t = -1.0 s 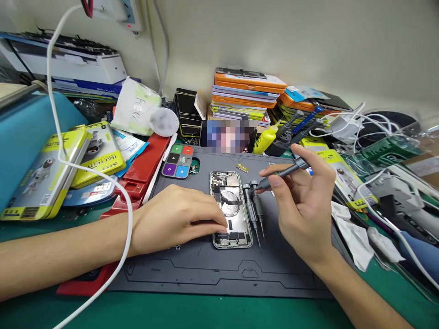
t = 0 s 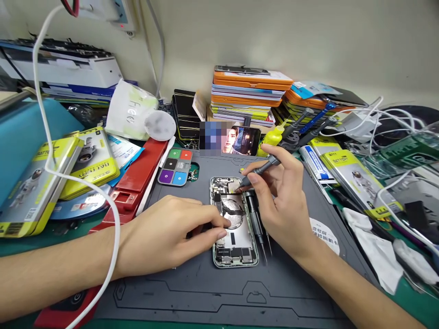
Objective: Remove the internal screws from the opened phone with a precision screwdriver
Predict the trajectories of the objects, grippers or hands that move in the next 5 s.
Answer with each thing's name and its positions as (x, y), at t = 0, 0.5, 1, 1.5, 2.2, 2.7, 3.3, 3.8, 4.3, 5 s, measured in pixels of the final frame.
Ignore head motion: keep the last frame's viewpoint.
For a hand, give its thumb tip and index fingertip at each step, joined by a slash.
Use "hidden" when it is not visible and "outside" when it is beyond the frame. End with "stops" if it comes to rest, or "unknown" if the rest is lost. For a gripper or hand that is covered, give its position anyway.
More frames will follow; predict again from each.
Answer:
gray precision screwdriver: (257, 174) (257, 174) (247, 176) (253, 174) (260, 183) (248, 192) (246, 193) (268, 203) (241, 227) (219, 236)
left hand: (221, 231)/(224, 233) (221, 228)/(227, 229) (220, 229)/(223, 230) (221, 230)/(221, 234) (220, 217)/(220, 221) (220, 225)/(219, 227) (221, 224)/(219, 226) (215, 207)/(215, 213) stops
right hand: (252, 175)/(261, 147) (253, 175)/(261, 147) (252, 183)/(246, 151) (261, 180)/(258, 145) (264, 177)/(268, 149) (254, 183)/(253, 154) (252, 185)/(250, 155) (265, 208)/(302, 164) (236, 238)/(237, 199) (234, 263)/(210, 214)

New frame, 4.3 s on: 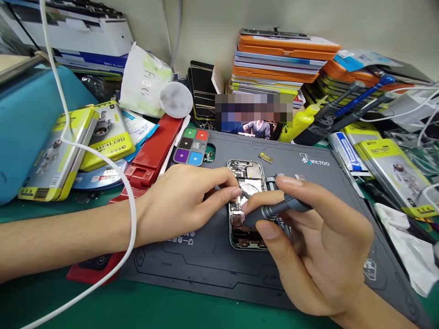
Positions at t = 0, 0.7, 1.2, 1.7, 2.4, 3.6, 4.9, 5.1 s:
gray precision screwdriver: (274, 211) (252, 219) (257, 219) (254, 218) (294, 185) (287, 184) (262, 192) (261, 194)
left hand: (236, 190)/(235, 199) (235, 191)/(234, 198) (236, 188)/(228, 201) (235, 194)/(231, 204) (245, 218)/(240, 217) (244, 219)/(243, 217) (230, 178)/(218, 193) (229, 180)/(217, 195)
right hand: (261, 223)/(281, 178) (266, 248)/(246, 193) (268, 228)/(248, 199) (252, 228)/(244, 196) (299, 189)/(331, 138) (292, 187)/(322, 139) (254, 209)/(277, 160) (251, 211)/(269, 162)

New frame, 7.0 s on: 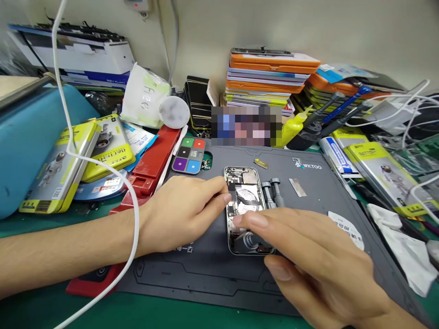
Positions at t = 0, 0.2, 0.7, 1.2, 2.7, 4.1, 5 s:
gray precision screwdriver: (251, 240) (250, 244) (249, 246) (249, 248) (301, 190) (287, 185) (292, 185)
left hand: (227, 195)/(214, 208) (228, 196)/(213, 208) (230, 198)/(216, 210) (230, 199)/(217, 211) (240, 214)/(249, 218) (242, 217)/(249, 220) (244, 213)/(246, 215)
right hand: (287, 254)/(248, 226) (288, 283)/(244, 235) (271, 246)/(240, 224) (269, 253)/(242, 231) (305, 194)/(339, 143) (294, 182)/(312, 143) (299, 186)/(327, 144)

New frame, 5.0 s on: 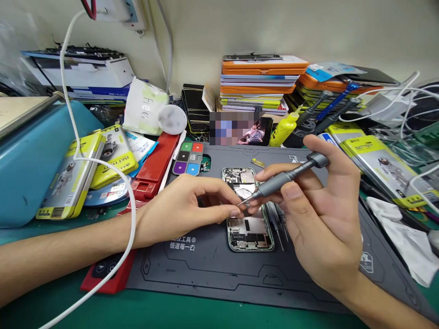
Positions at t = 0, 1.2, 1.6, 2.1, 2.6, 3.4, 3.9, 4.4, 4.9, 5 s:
right hand: (287, 182)/(309, 142) (286, 182)/(305, 143) (288, 179)/(307, 142) (289, 182)/(305, 142) (286, 180)/(304, 142) (286, 178)/(302, 142) (286, 178)/(302, 140) (287, 175)/(303, 140) (281, 174)/(292, 143) (281, 174)/(292, 141)

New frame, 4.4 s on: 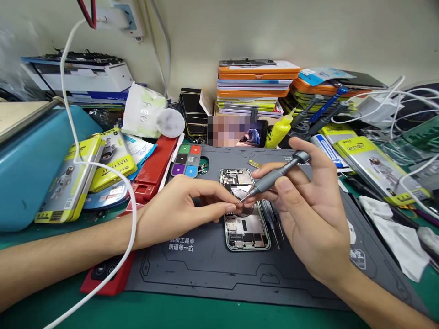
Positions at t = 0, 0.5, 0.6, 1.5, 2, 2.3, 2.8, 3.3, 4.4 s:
gray precision screwdriver: (273, 178) (269, 178) (268, 178) (266, 178) (265, 180) (263, 182) (268, 183) (266, 183) (314, 234)
left hand: (236, 206)/(243, 209) (239, 209)/(242, 210) (238, 208)/(242, 210) (235, 207)/(241, 212) (235, 210)/(241, 214) (237, 211)/(244, 214) (232, 205)/(229, 214) (231, 210)/(227, 217) (225, 212)/(222, 221)
right hand: (279, 176)/(294, 142) (274, 175)/(285, 145) (274, 175)/(284, 143) (268, 172)/(278, 144) (269, 172)/(276, 144) (269, 172)/(273, 145) (276, 173)/(278, 144) (275, 173)/(275, 145) (292, 243)/(309, 205)

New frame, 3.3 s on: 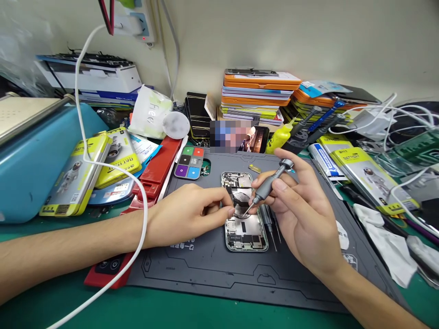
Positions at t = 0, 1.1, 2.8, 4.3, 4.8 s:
gray precision screwdriver: (267, 186) (310, 236) (287, 221) hidden hidden
left hand: (232, 211)/(227, 218) (226, 213)/(222, 222) (227, 212)/(225, 218) (221, 195)/(219, 202) (220, 196)/(216, 205)
right hand: (276, 178)/(276, 152) (289, 245)/(306, 208) (270, 227)/(249, 220) unknown

